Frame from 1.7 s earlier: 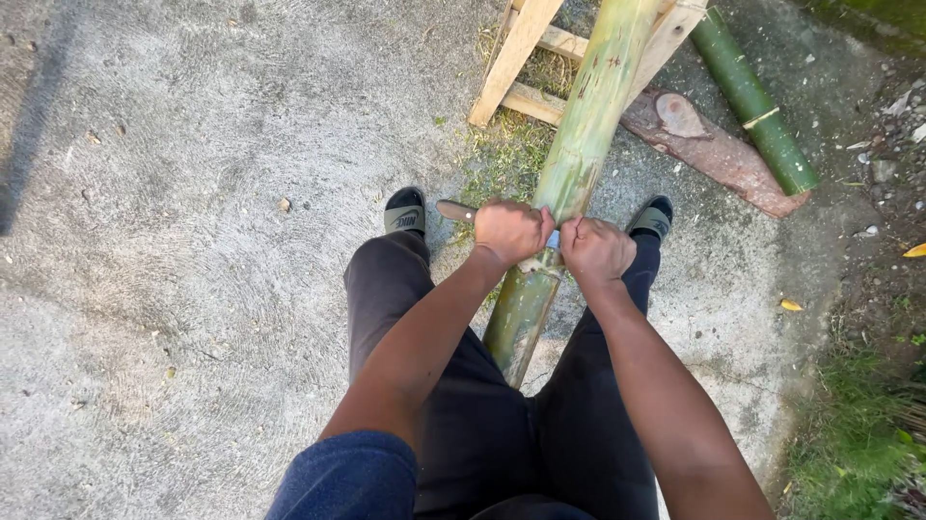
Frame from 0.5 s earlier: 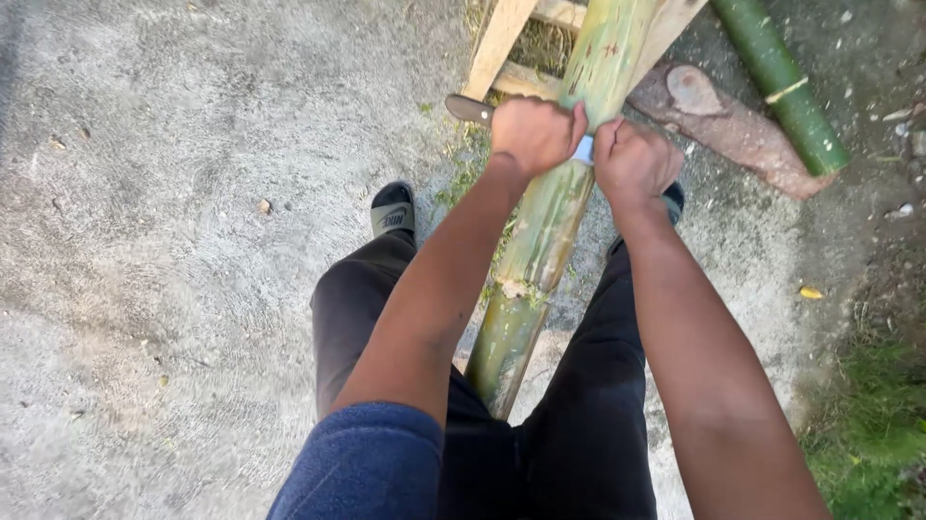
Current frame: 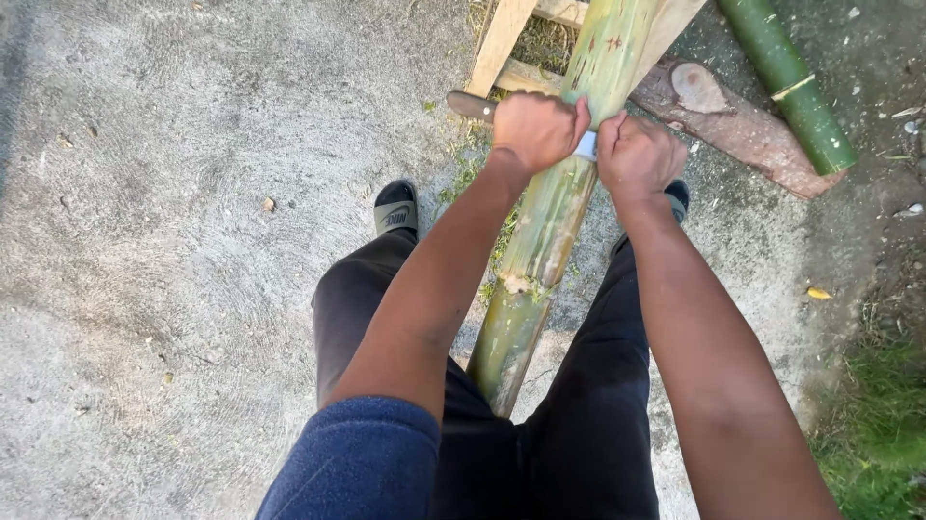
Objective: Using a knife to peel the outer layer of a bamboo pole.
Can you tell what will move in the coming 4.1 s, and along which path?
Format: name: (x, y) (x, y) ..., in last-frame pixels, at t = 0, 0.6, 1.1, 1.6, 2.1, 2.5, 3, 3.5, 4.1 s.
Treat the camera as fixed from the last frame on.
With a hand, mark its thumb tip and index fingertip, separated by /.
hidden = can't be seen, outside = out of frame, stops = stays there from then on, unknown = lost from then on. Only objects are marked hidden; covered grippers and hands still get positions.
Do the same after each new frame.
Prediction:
knife with brown wooden handle: (583, 143) (573, 154) (571, 169) (572, 183) (570, 194) (542, 275) (549, 251) (583, 143) (562, 254)
left hand: (584, 104)/(555, 136) (573, 115)/(544, 145) (571, 130)/(542, 160) (566, 152)/(540, 181) (564, 164)/(538, 195) (538, 239)/(516, 263) (546, 216)/(518, 243) (582, 100)/(556, 134) (557, 219)/(533, 244)
right hand: (618, 112)/(617, 141) (608, 125)/(607, 154) (605, 142)/(604, 171) (602, 164)/(603, 188) (599, 173)/(600, 199) (573, 248)/(579, 272) (578, 227)/(581, 250) (621, 111)/(620, 135) (591, 222)/(597, 249)

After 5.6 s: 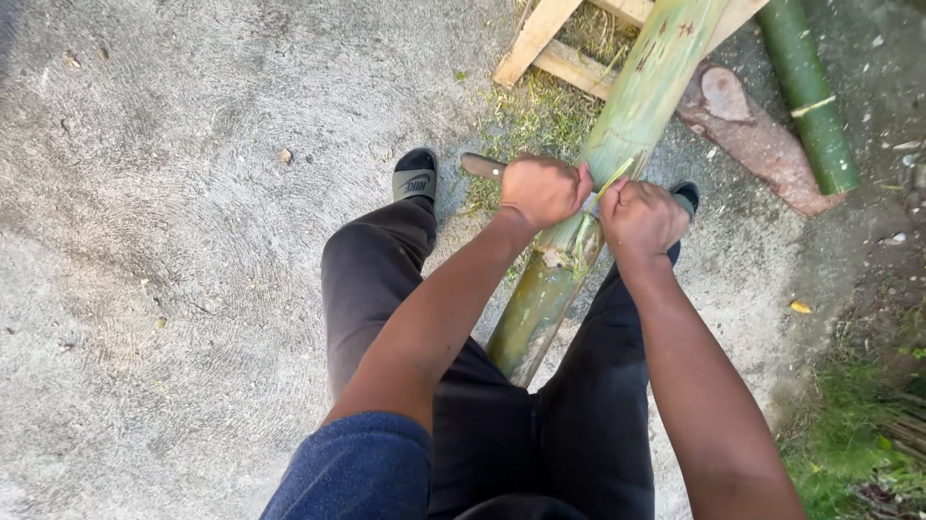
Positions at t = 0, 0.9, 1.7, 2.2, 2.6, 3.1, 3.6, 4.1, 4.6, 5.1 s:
knife with brown wooden handle: (589, 204) (580, 220) (574, 234) (582, 227) (578, 251) (577, 217) (574, 226) (580, 225) (564, 230) (569, 231)
left hand: (586, 166)/(560, 192) (580, 184)/(551, 209) (577, 201)/(548, 228) (580, 196)/(551, 220) (577, 207)/(548, 230) (576, 180)/(548, 205) (571, 190)/(549, 217) (576, 189)/(549, 216) (560, 196)/(537, 224) (563, 198)/(542, 223)
right hand: (622, 176)/(624, 203) (613, 194)/(616, 217) (607, 210)/(611, 229) (613, 204)/(616, 231) (609, 216)/(615, 242) (613, 188)/(616, 215) (608, 200)/(612, 223) (612, 200)/(616, 223) (596, 201)/(602, 227) (600, 207)/(607, 231)

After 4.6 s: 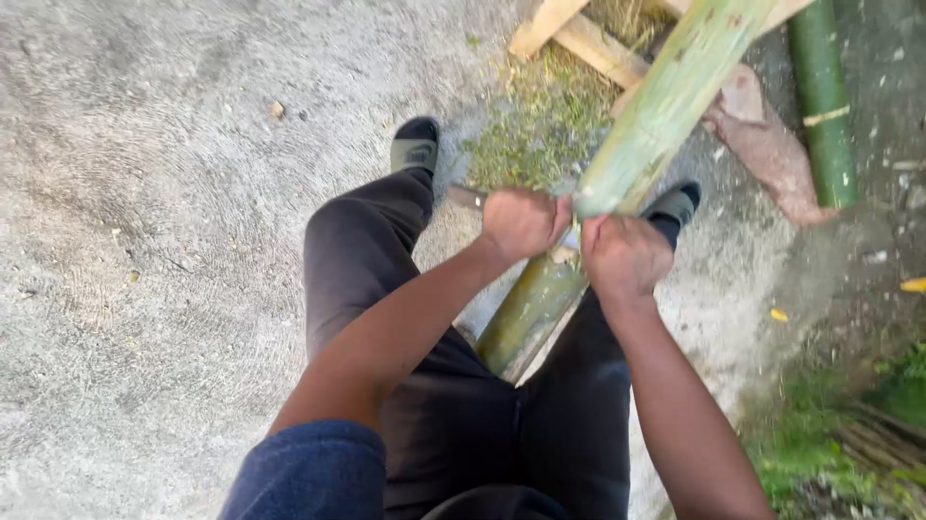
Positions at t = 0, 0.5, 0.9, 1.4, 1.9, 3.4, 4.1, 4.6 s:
knife with brown wooden handle: (570, 235) (575, 237) (569, 249) (605, 205) (598, 213) (580, 219) (577, 224) (582, 217)
left hand: (571, 201)/(542, 225) (574, 203)/(548, 225) (570, 209)/(542, 234) (604, 169)/(570, 197) (601, 179)/(566, 202) (584, 185)/(550, 208) (580, 191)/(544, 213) (581, 190)/(550, 206)
right hand: (607, 211)/(608, 238) (610, 217)/(613, 242) (604, 222)/(607, 244) (639, 188)/(639, 216) (638, 189)/(634, 217) (616, 204)/(616, 230) stops

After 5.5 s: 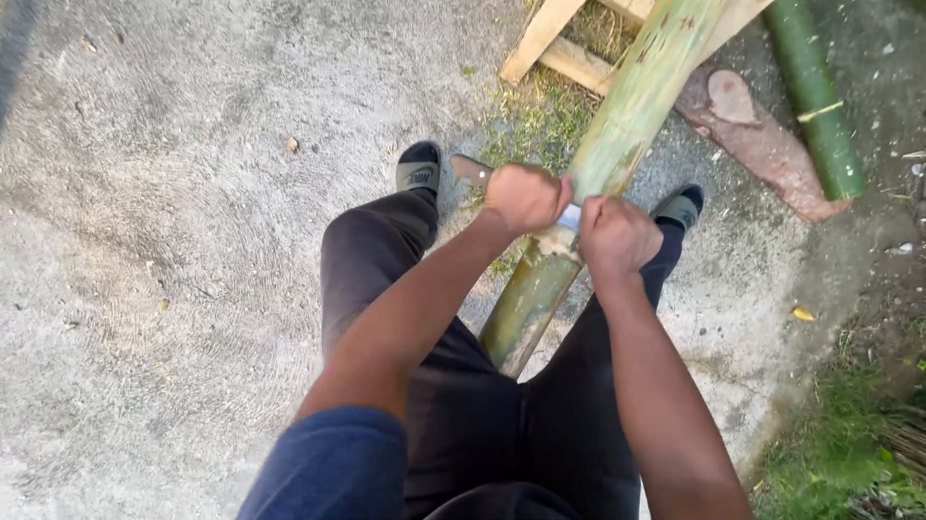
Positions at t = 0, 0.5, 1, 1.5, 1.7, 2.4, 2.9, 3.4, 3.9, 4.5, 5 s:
knife with brown wooden handle: (569, 215) (561, 251) (546, 255) (606, 114) (613, 83) (609, 95) (600, 119) (603, 111) (610, 123) (603, 125) (591, 139)
left hand: (566, 192)/(535, 212) (565, 209)/(533, 233) (549, 224)/(518, 243) (615, 74)/(575, 103) (627, 40)/(586, 71) (621, 60)/(580, 89) (616, 69)/(580, 94) (613, 74)/(575, 101) (622, 82)/(584, 106) (624, 79)/(585, 101) (601, 103)/(568, 126)
right hand: (599, 206)/(600, 230) (593, 227)/(595, 246) (581, 233)/(581, 256) (636, 89)/(639, 120) (646, 54)/(642, 87) (640, 76)/(635, 109) (643, 87)/(636, 117) (639, 94)/(635, 125) (645, 104)/(639, 130) (643, 101)/(635, 129) (623, 121)/(622, 147)

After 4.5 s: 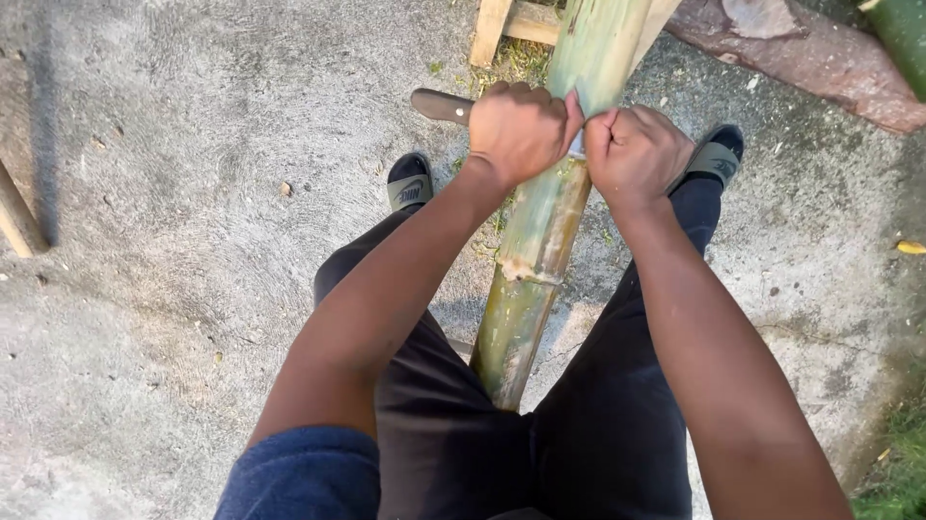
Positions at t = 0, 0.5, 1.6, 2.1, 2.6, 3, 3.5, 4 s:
knife with brown wooden handle: (576, 142) (563, 164) (560, 169) (566, 165) (561, 162) (558, 178) (555, 217) (557, 214)
left hand: (580, 89)/(547, 122) (560, 124)/(534, 156) (558, 131)/(528, 167) (568, 128)/(535, 160) (559, 125)/(531, 157) (555, 141)/(529, 174) (552, 176)/(525, 202) (553, 184)/(525, 212)
right hand: (616, 101)/(618, 132) (594, 133)/(603, 161) (588, 142)/(597, 171) (599, 142)/(605, 174) (592, 135)/(601, 166) (590, 152)/(597, 181) (589, 183)/(596, 213) (586, 193)/(593, 221)

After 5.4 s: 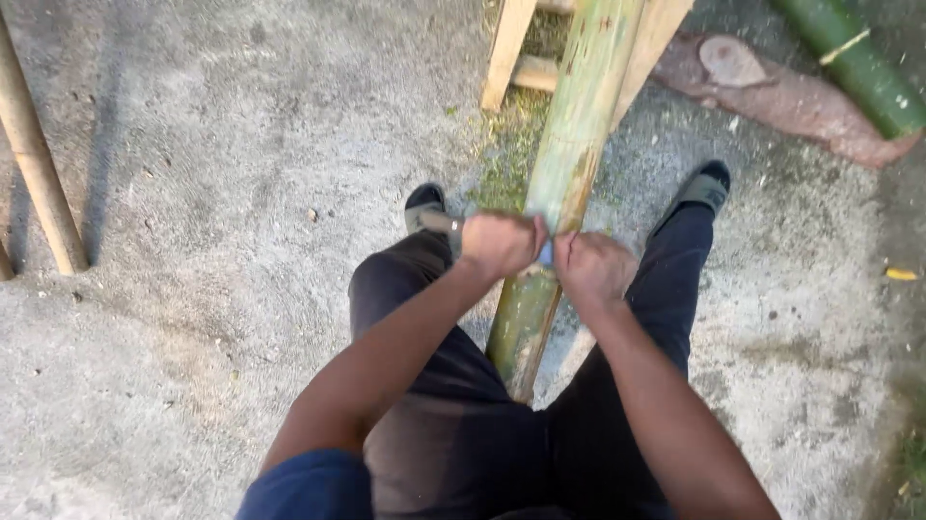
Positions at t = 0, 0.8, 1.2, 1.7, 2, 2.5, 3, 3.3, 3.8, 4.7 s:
knife with brown wooden handle: (544, 253) (544, 235) (547, 245) (567, 175) (577, 125) (575, 125) (567, 148) (566, 135) (565, 161) (543, 256)
left hand: (543, 213)/(518, 238) (543, 210)/(519, 234) (545, 217)/(521, 242) (565, 137)/(534, 169) (582, 81)/(551, 116) (575, 90)/(544, 125) (566, 108)/(538, 139) (566, 94)/(537, 129) (562, 122)/(536, 152) (537, 224)/(515, 245)
right hand: (569, 224)/(576, 249) (569, 221)/(576, 244) (572, 229)/(578, 254) (591, 137)/(600, 168) (603, 82)/(601, 121) (602, 90)/(599, 124) (593, 110)/(591, 142) (595, 98)/(593, 133) (591, 123)/(591, 153) (566, 224)/(568, 252)

